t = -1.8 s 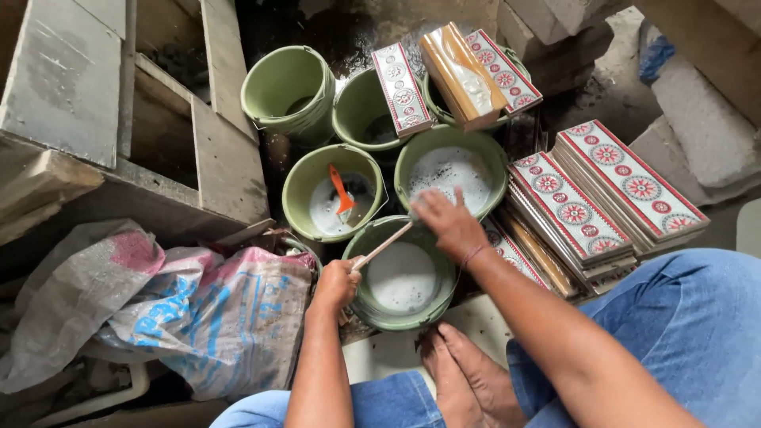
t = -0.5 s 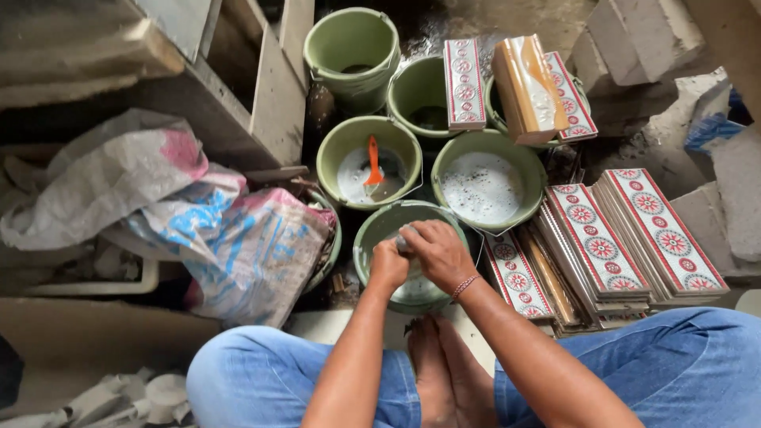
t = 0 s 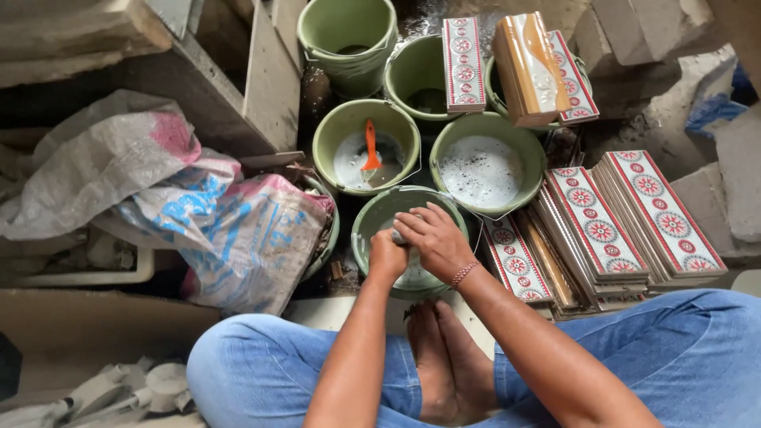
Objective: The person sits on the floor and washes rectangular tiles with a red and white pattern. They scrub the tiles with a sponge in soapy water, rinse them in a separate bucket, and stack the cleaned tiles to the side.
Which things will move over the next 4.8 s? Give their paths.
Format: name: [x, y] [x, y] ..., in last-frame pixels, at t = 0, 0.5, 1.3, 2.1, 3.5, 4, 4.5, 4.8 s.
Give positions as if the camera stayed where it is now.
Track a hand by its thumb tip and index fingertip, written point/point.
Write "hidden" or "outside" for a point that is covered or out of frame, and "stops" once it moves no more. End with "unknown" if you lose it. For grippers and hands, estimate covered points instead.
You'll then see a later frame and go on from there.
rectangular tile with tan ribbed back: [396, 238] [403, 242] [387, 215] [399, 203] [393, 251] [408, 243] [400, 248] [400, 250]
gray scrubbing sponge: [401, 234] [406, 222] [415, 200] [480, 180] [403, 243] [428, 200] [412, 232] [409, 235]
left hand: [406, 240]/[410, 238] [405, 238]/[413, 241] [376, 214]/[370, 200] [364, 215]/[379, 216] [402, 249]/[406, 251] [404, 248]/[410, 245] stops
right hand: [410, 236]/[396, 223] [431, 233]/[410, 223] [419, 222]/[412, 190] [472, 189]/[473, 170] [407, 248]/[395, 243] [435, 207]/[425, 197] [414, 230]/[416, 221] [418, 253]/[404, 229]

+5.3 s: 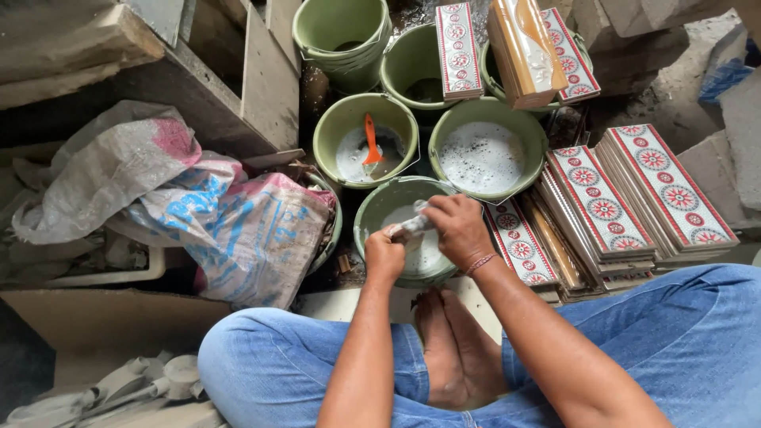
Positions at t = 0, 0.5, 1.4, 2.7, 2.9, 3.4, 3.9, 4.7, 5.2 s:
rectangular tile with tan ribbed back: [405, 229] [405, 233] hidden [405, 209] [407, 208] [404, 209] [403, 210] [403, 210] [408, 202]
gray scrubbing sponge: [419, 219] [415, 221] [388, 232] [441, 221] [431, 241] [417, 245] [419, 244] [423, 243] [411, 203]
left hand: [402, 230]/[409, 230] [407, 233]/[411, 228] [401, 230]/[400, 231] [370, 234]/[374, 234] [372, 233]/[375, 233] [385, 243]/[387, 250] [412, 253]/[404, 247] [422, 231]/[421, 244] [375, 222]/[373, 206]
right hand: [435, 217]/[423, 216] [430, 220]/[417, 217] [401, 235]/[391, 229] [439, 233]/[439, 213] [430, 252]/[431, 226] [424, 257]/[423, 249] [418, 244]/[417, 244] [432, 232]/[420, 240] [424, 213]/[427, 191]

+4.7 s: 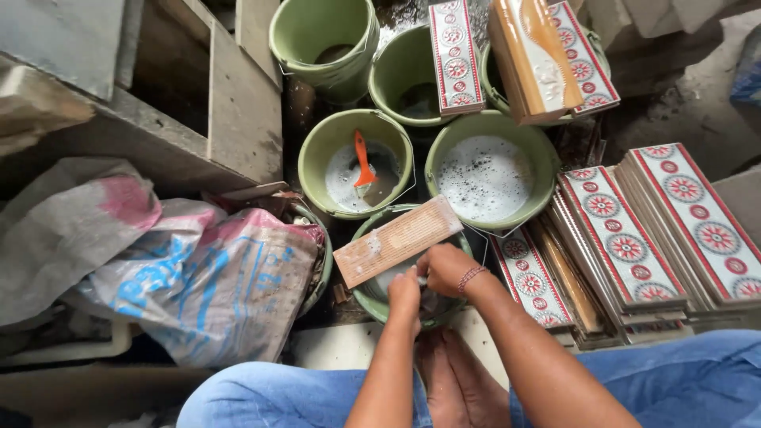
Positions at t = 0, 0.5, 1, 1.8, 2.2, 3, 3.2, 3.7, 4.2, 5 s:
gray scrubbing sponge: [421, 281] [406, 241] [404, 236] [395, 231] [409, 226] [416, 238] [431, 213] [410, 237] [421, 228] [427, 226]
left hand: [419, 266]/[420, 277] [367, 261]/[364, 242] [388, 271]/[367, 250] stops
right hand: [429, 272]/[417, 279] [420, 252]/[423, 226] [424, 249]/[413, 245] [388, 253]/[386, 231] [404, 244]/[403, 228] [411, 254]/[411, 231] [426, 227]/[426, 209] [410, 238]/[409, 226] [420, 243]/[418, 220] [437, 238]/[423, 221]

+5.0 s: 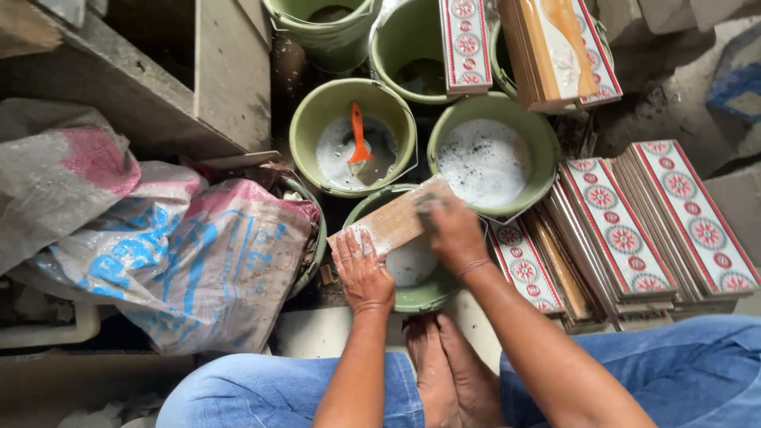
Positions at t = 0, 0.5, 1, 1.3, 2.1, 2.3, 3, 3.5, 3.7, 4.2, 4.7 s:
gray scrubbing sponge: [428, 209] [442, 203] [417, 230] [446, 200] [447, 201] [395, 235] [444, 193] [403, 209] [393, 205] [431, 181] [433, 188]
right hand: [437, 222]/[425, 203] [442, 216]/[445, 203] [417, 229]/[413, 231] [439, 215]/[441, 203] [448, 216]/[446, 197] [398, 247]/[393, 239] [443, 209]/[447, 193] [402, 213]/[404, 210] [395, 213]/[395, 208] [431, 194]/[436, 183] [437, 198]/[439, 192]

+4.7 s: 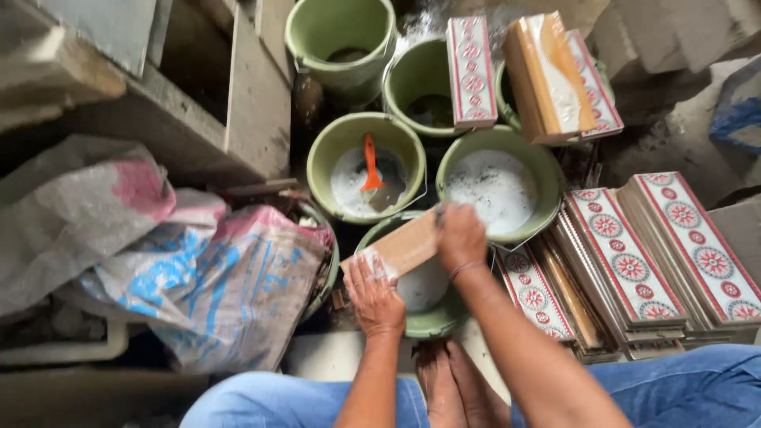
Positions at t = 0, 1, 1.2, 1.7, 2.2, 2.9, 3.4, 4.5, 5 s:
rectangular tile with tan ribbed back: [405, 246] [406, 244] [401, 250] [405, 248] [404, 247] [407, 245] [406, 245] [392, 218] [409, 250]
gray scrubbing sponge: [442, 214] [379, 250] [434, 212] [451, 215] [431, 242] [439, 243] [445, 238] [511, 215] [485, 226]
left hand: [395, 276]/[375, 257] [389, 276]/[373, 260] [395, 276]/[374, 257] [395, 276]/[375, 256] [394, 276]/[374, 257] [397, 275]/[376, 256] [396, 277]/[377, 257] [403, 217]/[370, 206] [419, 253]/[403, 250]
right hand: [446, 223]/[448, 218] [373, 260]/[382, 256] [432, 220]/[439, 214] [450, 228]/[456, 216] [427, 252]/[429, 244] [440, 250]/[439, 243] [449, 251]/[447, 233] [510, 210]/[513, 204] [478, 225]/[482, 217]

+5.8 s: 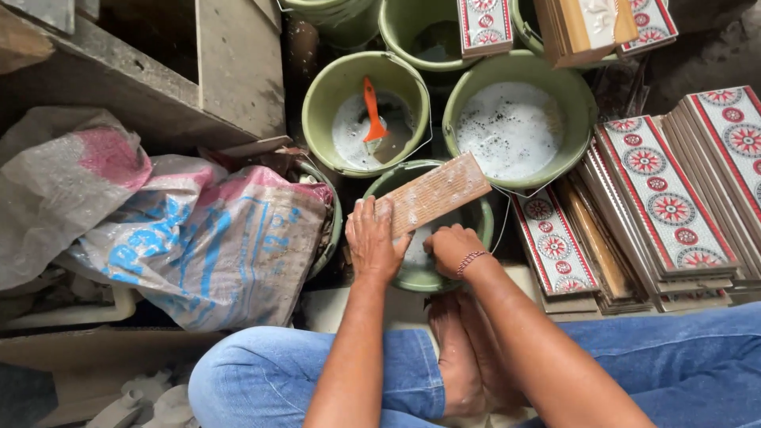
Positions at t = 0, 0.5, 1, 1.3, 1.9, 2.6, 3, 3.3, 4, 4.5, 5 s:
rectangular tile with tan ribbed back: [424, 199] [417, 196] [407, 198] stops
gray scrubbing sponge: [429, 246] [430, 231] [430, 212] [414, 195] [436, 184] [399, 202] [423, 185] [458, 149] [407, 183] [446, 152] [442, 163]
left hand: [408, 235]/[389, 201] [416, 231]/[386, 205] [392, 227]/[384, 205] stops
right hand: [437, 258]/[428, 254] [416, 243]/[424, 245] [445, 221]/[433, 195] [415, 222]/[418, 190] [445, 184]/[438, 166] [404, 214]/[403, 195] [428, 191]/[427, 180] [452, 172]/[453, 158] [421, 197]/[415, 186] [449, 168]/[448, 152] [451, 176]/[448, 166]

